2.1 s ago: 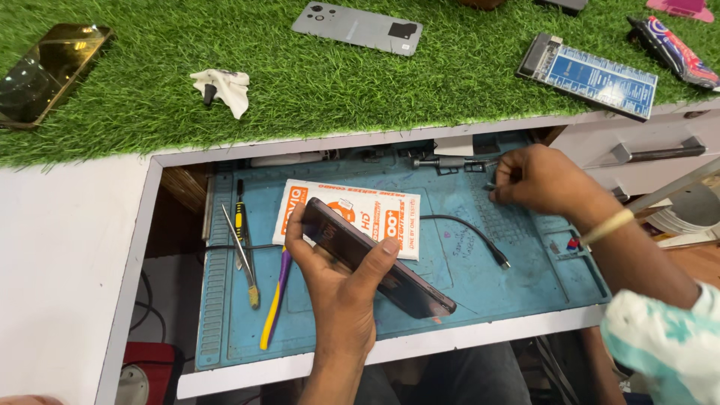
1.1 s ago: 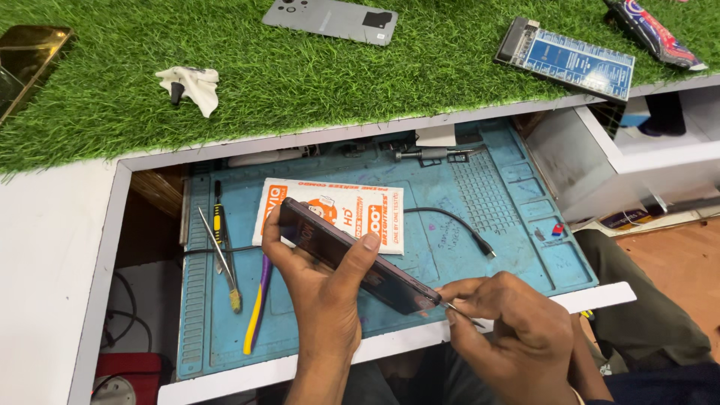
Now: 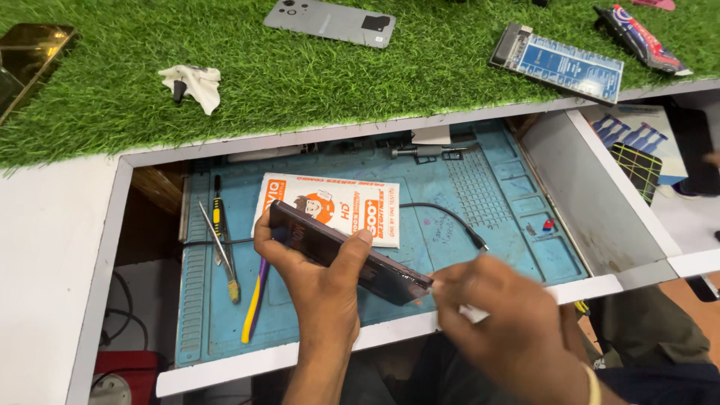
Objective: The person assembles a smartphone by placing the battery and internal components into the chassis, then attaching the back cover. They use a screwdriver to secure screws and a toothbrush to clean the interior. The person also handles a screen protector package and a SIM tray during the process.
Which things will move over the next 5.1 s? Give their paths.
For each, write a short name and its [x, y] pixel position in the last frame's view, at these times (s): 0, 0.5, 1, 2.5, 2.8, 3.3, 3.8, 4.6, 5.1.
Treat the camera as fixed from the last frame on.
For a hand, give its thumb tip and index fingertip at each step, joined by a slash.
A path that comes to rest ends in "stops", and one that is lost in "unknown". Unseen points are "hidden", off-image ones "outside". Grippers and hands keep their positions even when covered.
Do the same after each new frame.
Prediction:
dark opened smartphone: [351, 253] [350, 254] [353, 257] [352, 293] [351, 294] [338, 297] [317, 288] [308, 273] [313, 274]
small flat metal blade: [470, 312] [438, 281] [444, 285] [478, 322] [487, 341] [476, 344] [470, 307] hidden hidden
left hand: [361, 236]/[280, 209] [360, 235]/[278, 210] [366, 241]/[280, 213] [365, 294]/[253, 234] [367, 291]/[246, 236] [345, 280]/[256, 231] [336, 276]/[221, 227] [318, 268]/[218, 221] [324, 269]/[229, 219]
right hand: [436, 299]/[437, 288] [440, 288]/[445, 277] [449, 293]/[447, 283] [484, 344]/[488, 320] [504, 359]/[505, 329] [479, 347]/[490, 330] [465, 318]/[477, 307] [446, 335]/[424, 292] [447, 318]/[439, 294]

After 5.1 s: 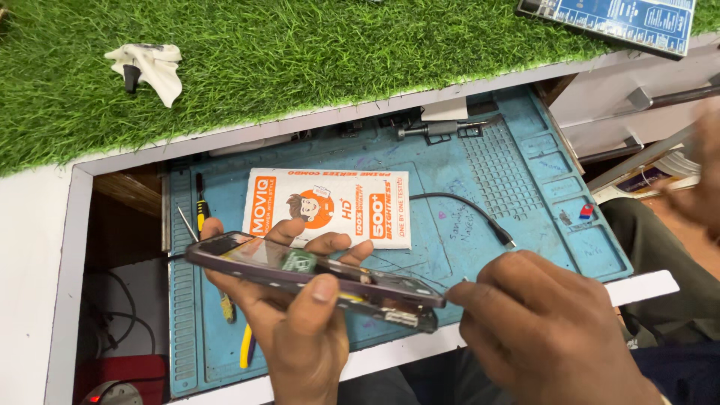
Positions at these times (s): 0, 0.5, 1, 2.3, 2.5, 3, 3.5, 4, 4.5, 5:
dark opened smartphone: [315, 281] [312, 285] [252, 356] [281, 319] [270, 322] [259, 324] [276, 301] [279, 301] [260, 309] [260, 310]
metal tweezers with taped end: [191, 231] [191, 231] [191, 231] [343, 118] [310, 137] [329, 163] [589, 76] [600, 310] [524, 338] [501, 323]
black charging cable: [447, 196] [447, 196] [447, 196] [311, 113] [285, 131] [290, 145] [283, 157] stops
left hand: [326, 280]/[214, 221] [309, 276]/[221, 225] [217, 355]/[148, 260] [240, 308]/[192, 224] [230, 312]/[177, 230] [214, 315]/[168, 238] [235, 289]/[189, 219] [226, 297]/[184, 209] [207, 320]/[149, 220] [209, 322]/[145, 219]
right hand: [469, 319]/[460, 295] [460, 310]/[464, 288] [248, 225]/[225, 226] [378, 158]/[342, 104] [361, 168]/[334, 129] [336, 160]/[319, 135] [669, 24]/[633, 25] [620, 323]/[596, 288] [537, 337]/[532, 312] [515, 310]/[494, 292]

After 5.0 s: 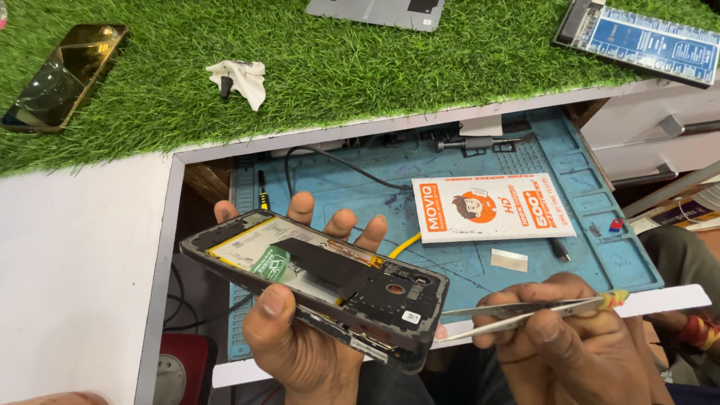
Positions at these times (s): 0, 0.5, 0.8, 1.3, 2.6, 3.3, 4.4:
dark opened smartphone: [317, 287] [318, 285] [326, 277] [317, 264] [319, 274] [316, 258] [311, 274]
metal tweezers with taped end: [534, 314] [524, 307] [514, 296] [550, 272] [514, 288] [540, 268] [580, 335]
left hand: [284, 286]/[226, 204] [287, 286]/[232, 203] [302, 276]/[245, 202] [284, 260]/[241, 210] [293, 272]/[234, 209] [305, 239]/[234, 224] [346, 267]/[175, 233]
right hand: [546, 315]/[526, 297] [532, 309]/[523, 296] [522, 293]/[511, 290] [537, 277]/[532, 262] [536, 281]/[512, 277] [565, 258]/[546, 264] [559, 325]/[541, 312]

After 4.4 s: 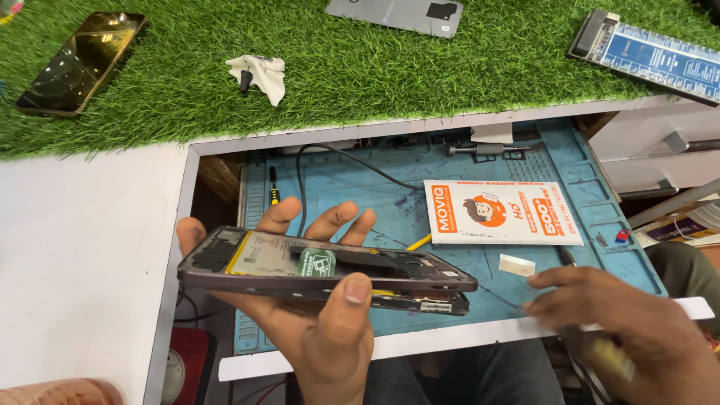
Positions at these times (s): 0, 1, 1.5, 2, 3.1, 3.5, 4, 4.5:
dark opened smartphone: [326, 270] [338, 244] [363, 229] [390, 217] [400, 198] [384, 196] [524, 198] [484, 266]
metal tweezers with taped end: [585, 343] [528, 306] stops
white and orange MOVIQ package: [502, 213] [499, 212] [448, 269] [448, 269] [550, 222] [517, 207] [566, 225] [521, 288]
left hand: [363, 264]/[191, 223] [324, 231]/[259, 208] [355, 213]/[273, 195] [379, 192]/[313, 175] [329, 205]/[348, 173] [347, 219]/[382, 186] [480, 271]/[402, 190] [473, 286]/[495, 249]
right hand: [563, 333]/[546, 319] [519, 215]/[506, 160] [481, 255]/[471, 202] [491, 266]/[490, 192] [611, 218]/[627, 214] [566, 200]/[596, 174] [583, 223]/[584, 194] [556, 282]/[539, 256]

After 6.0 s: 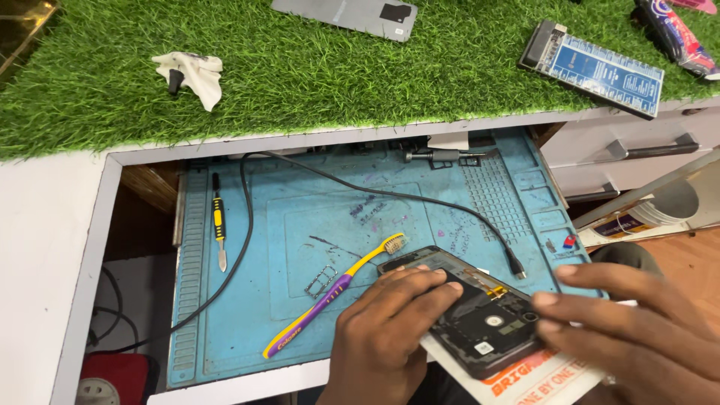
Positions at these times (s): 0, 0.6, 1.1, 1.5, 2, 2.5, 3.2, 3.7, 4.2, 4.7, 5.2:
dark opened smartphone: [467, 309] [469, 316] [472, 305] [497, 278] [486, 271] [496, 270] [455, 280] [434, 278] [438, 279] [426, 274] [409, 276]
white and orange MOVIQ package: [512, 369] [511, 380] [511, 352] [525, 296] [493, 286] [513, 281] [452, 292] [443, 289] [449, 293] [430, 285] [410, 287]
yellow and purple toothbrush: [333, 292] [333, 292] [333, 292] [333, 292] [333, 292] [323, 270] [239, 262] stops
left hand: [419, 330]/[453, 286] [423, 327]/[450, 292] [455, 312]/[469, 278] [452, 285]/[462, 258] [407, 283]/[419, 255] [369, 307]/[376, 268] [397, 308]/[394, 283] [404, 305]/[396, 273] [405, 307]/[404, 283] [404, 300]/[403, 276] [367, 303]/[336, 279]
right hand: [548, 379]/[550, 321] [550, 377]/[541, 341] [527, 347]/[543, 332] [534, 298]/[549, 266] [531, 293]/[532, 265] [558, 281]/[560, 258] [480, 298]/[481, 262] [472, 294]/[471, 261] [482, 292]/[478, 271] [448, 287]/[446, 264] [460, 283]/[455, 260]

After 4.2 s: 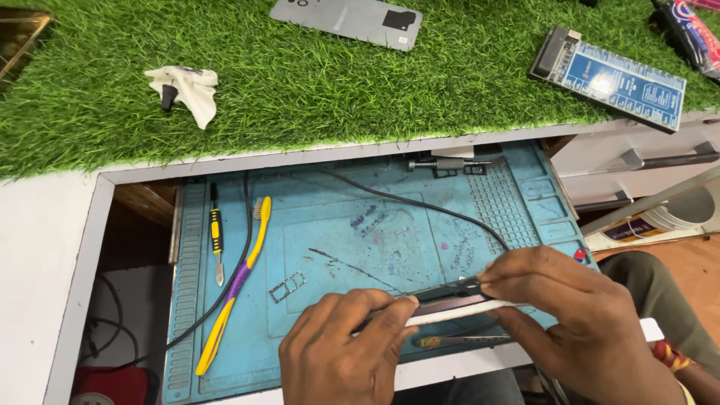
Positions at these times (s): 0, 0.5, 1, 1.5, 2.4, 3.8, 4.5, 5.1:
dark opened smartphone: [444, 298] [432, 294] [414, 294] [410, 287] [452, 299] [485, 296] [431, 287] [404, 303]
white and orange MOVIQ package: [456, 313] [435, 305] [414, 306] [411, 298] [466, 370] [505, 319] [437, 300] [423, 327]
left hand: [409, 328]/[409, 303] [408, 320]/[408, 295] [371, 322]/[338, 297] [369, 312]/[359, 285] [384, 332]/[378, 331] [421, 317]/[440, 285] [381, 303]/[365, 269] [355, 327]/[347, 301]
right hand: [491, 313]/[487, 291] [455, 308]/[453, 285] [467, 302]/[462, 278] [477, 297]/[444, 255] [478, 290]/[490, 262] [464, 304]/[464, 259] [473, 308]/[479, 282] [469, 340]/[462, 295]

